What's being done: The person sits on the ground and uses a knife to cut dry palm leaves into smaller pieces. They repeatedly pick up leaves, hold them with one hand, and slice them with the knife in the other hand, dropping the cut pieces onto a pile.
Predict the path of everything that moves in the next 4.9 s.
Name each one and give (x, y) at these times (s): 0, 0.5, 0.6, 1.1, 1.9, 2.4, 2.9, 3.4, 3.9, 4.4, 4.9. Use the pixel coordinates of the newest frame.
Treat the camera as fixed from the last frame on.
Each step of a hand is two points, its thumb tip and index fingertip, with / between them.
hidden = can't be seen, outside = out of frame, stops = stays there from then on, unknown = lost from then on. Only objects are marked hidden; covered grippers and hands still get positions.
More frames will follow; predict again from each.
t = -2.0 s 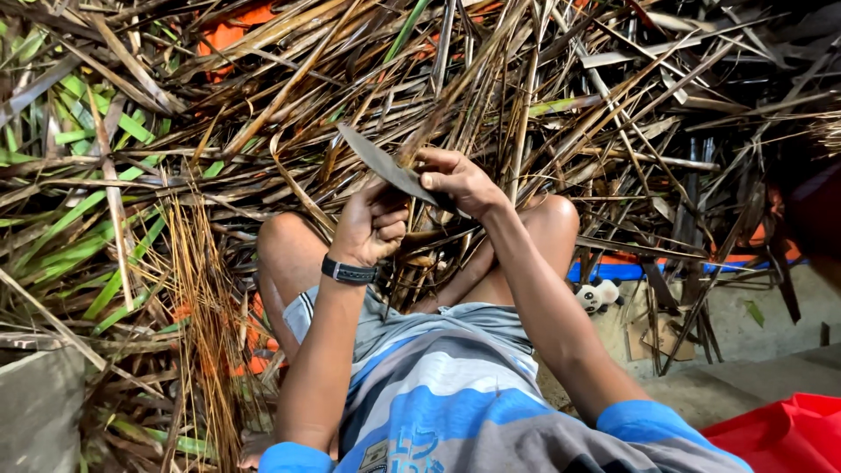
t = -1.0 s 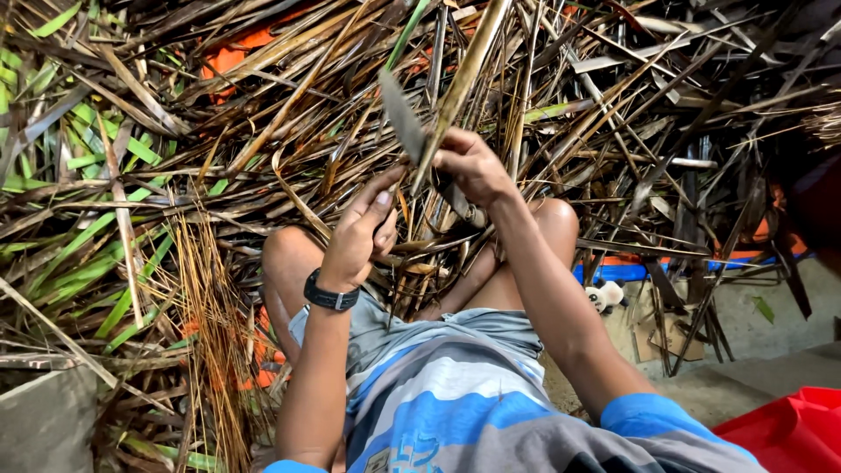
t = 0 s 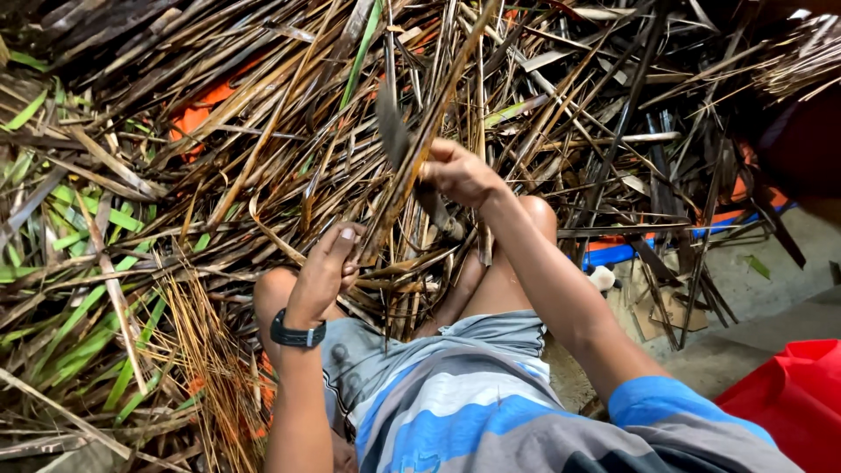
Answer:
broad-bladed knife: (407, 158) (449, 111) (467, 107) (489, 104) (505, 87) (489, 83) (384, 173) (328, 202) (380, 122) (426, 103) (411, 121)
long dry brown palm leaf: (436, 116) (441, 143) (443, 158) (433, 190) (427, 241) (423, 252) (398, 235) (379, 245) (388, 187) (328, 177) (303, 235)
narrow tapered brown leaf strip: hidden hidden hidden (340, 322) (330, 354) (338, 192) (227, 176) stops
left hand: (345, 233)/(366, 235) (313, 257)/(327, 260) (297, 275)/(310, 276) (191, 332)/(201, 337) (237, 357)/(249, 350) (325, 207)/(338, 218) (346, 197)/(358, 189) (320, 209)/(330, 202) (338, 263)/(351, 264) (276, 244)/(280, 238) (209, 243)/(219, 237)
right hand: (419, 174)/(409, 154) (451, 132)/(447, 102) (467, 119)/(467, 90) (493, 110)/(501, 77) (505, 103)/(515, 69) (491, 100)/(496, 76) (381, 174)/(368, 128) (332, 189)/(320, 177) (378, 103)/(367, 102) (426, 73)/(400, 74) (412, 84)/(389, 111)

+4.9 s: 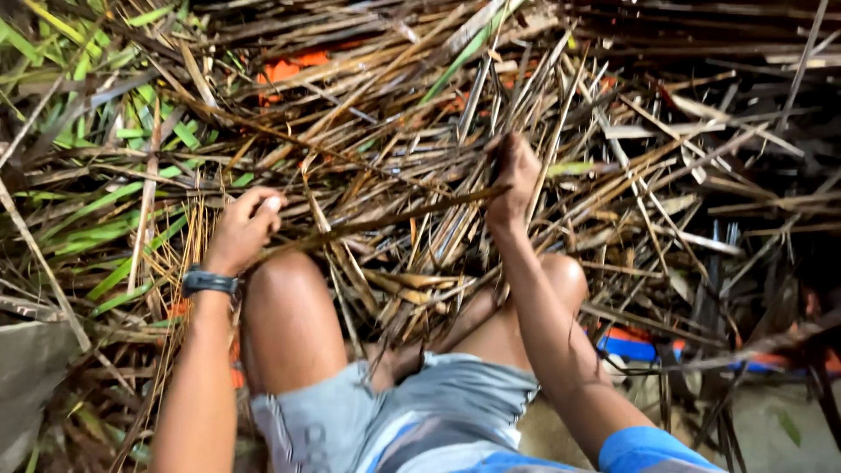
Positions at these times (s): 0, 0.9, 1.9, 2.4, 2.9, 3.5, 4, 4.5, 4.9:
broad-bladed knife: (499, 164) (450, 146) (503, 153) (454, 151) (463, 169) (459, 167) (466, 157) (463, 159) (468, 167)
long dry brown palm leaf: (355, 227) (310, 260) (269, 273) stops
thin palm leaf midrib: hidden hidden (509, 62) (451, 29) (382, 139) (463, 85) (465, 39) (466, 20) (474, 16)
left hand: (273, 202)/(283, 201) (355, 286)/(366, 297) (405, 273)/(416, 274) (413, 271)/(422, 274) (377, 250)/(383, 250) (405, 308)/(418, 310) (448, 330)/(432, 342) (473, 357)/(455, 355) (471, 351)/(453, 341)
right hand: (515, 134)/(483, 149) (454, 138)/(452, 160) (522, 128)/(497, 169) (473, 118)/(459, 161) (464, 137)/(452, 174) (459, 141)/(452, 171) (469, 142)/(461, 168) (466, 141)/(455, 174) (478, 144)/(465, 178)

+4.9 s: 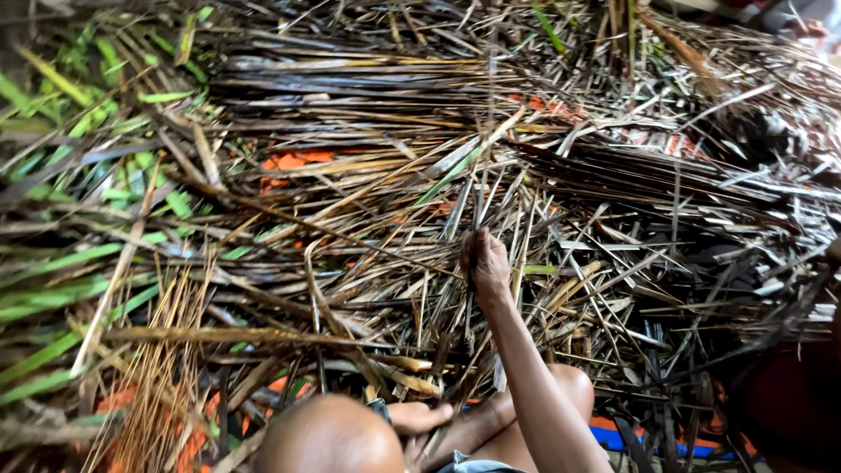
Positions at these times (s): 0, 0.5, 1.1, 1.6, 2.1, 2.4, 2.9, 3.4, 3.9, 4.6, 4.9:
broad-bladed knife: (474, 243) (465, 238) (468, 243) (465, 252) (418, 285) (414, 291) (455, 255) (393, 301) (448, 257) (430, 283) (480, 252)
thin palm leaf midrib: (490, 131) (494, 119) (481, 171) (478, 220) (425, 218) (425, 228) (433, 219) (406, 243) (432, 236) (430, 237) (454, 235)
left hand: (457, 435)/(430, 429) outside (549, 458)/(533, 409) (423, 313)/(435, 326) (393, 277)/(397, 277) (382, 272)/(390, 274) (372, 288)/(386, 287) (360, 279)/(368, 273) (374, 290)/(385, 282) (372, 290)/(382, 277) (374, 297)/(383, 287)
right hand: (485, 224)/(471, 252) (470, 226)/(460, 248) (473, 231)/(466, 253) (466, 230)/(462, 240) (408, 275)/(396, 242) (407, 283)/(394, 249) (453, 246)/(447, 213) (387, 296)/(372, 257) (444, 246)/(438, 216) (431, 275)/(404, 247) (480, 235)/(480, 207)

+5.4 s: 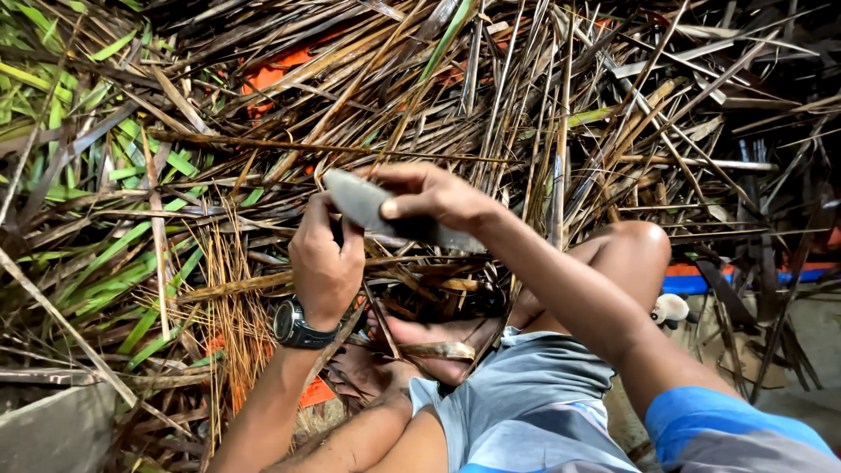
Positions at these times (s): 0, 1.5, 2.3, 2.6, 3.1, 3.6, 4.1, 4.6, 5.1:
broad-bladed knife: (390, 217) (429, 176) (464, 136) (456, 137) (510, 99) (424, 160) (501, 104) (459, 129) (422, 168)
thin palm leaf midrib: (394, 151) (408, 137) (418, 112) (408, 113) (419, 127) (396, 135) (414, 139) (412, 124) (389, 147)
left hand: (346, 206)/(345, 199) (337, 240)/(354, 215) (305, 251)/(311, 235) (289, 245)/(290, 229) (270, 262)/(271, 247) (330, 217)/(339, 211) (286, 256)/(303, 256) (308, 248)/(323, 247) (298, 242)/(320, 250)
right hand: (384, 216)/(359, 168) (419, 168)/(394, 126) (458, 118)/(444, 73) (453, 118)/(434, 81) (512, 72)/(523, 26) (410, 144)/(403, 94) (499, 71)/(502, 29) (453, 109)/(455, 59) (410, 160)/(393, 119)

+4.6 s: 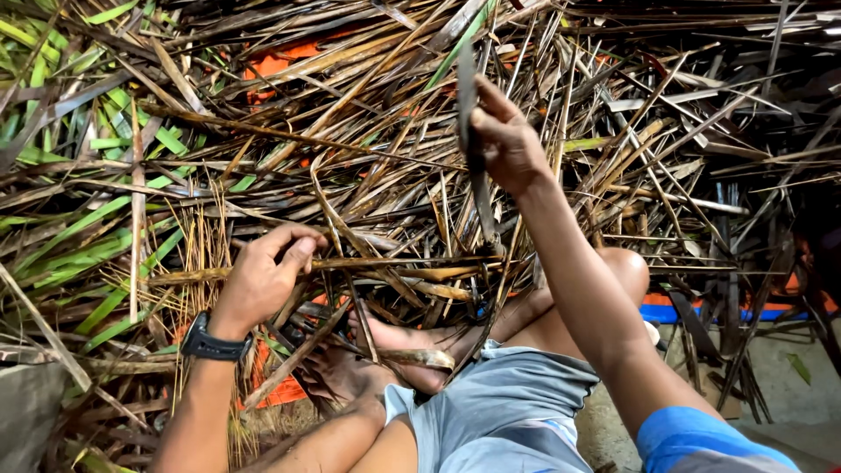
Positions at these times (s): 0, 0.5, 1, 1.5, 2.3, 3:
broad-bladed knife: (472, 142) (434, 175) (502, 131) (409, 207) (420, 194) (475, 147)
thin palm leaf midrib: (427, 131) (403, 151) (426, 151) (383, 163) (394, 156) (413, 153)
left hand: (309, 243)/(323, 243) (301, 236)/(322, 246) (287, 255)/(307, 272) (299, 245)/(319, 259) (296, 253)/(311, 255) (272, 274)/(288, 279)
right hand: (471, 121)/(474, 75) (423, 166)/(411, 124) (504, 104)/(506, 66) (399, 199)/(377, 158) (416, 184)/(383, 151) (473, 134)/(470, 83)

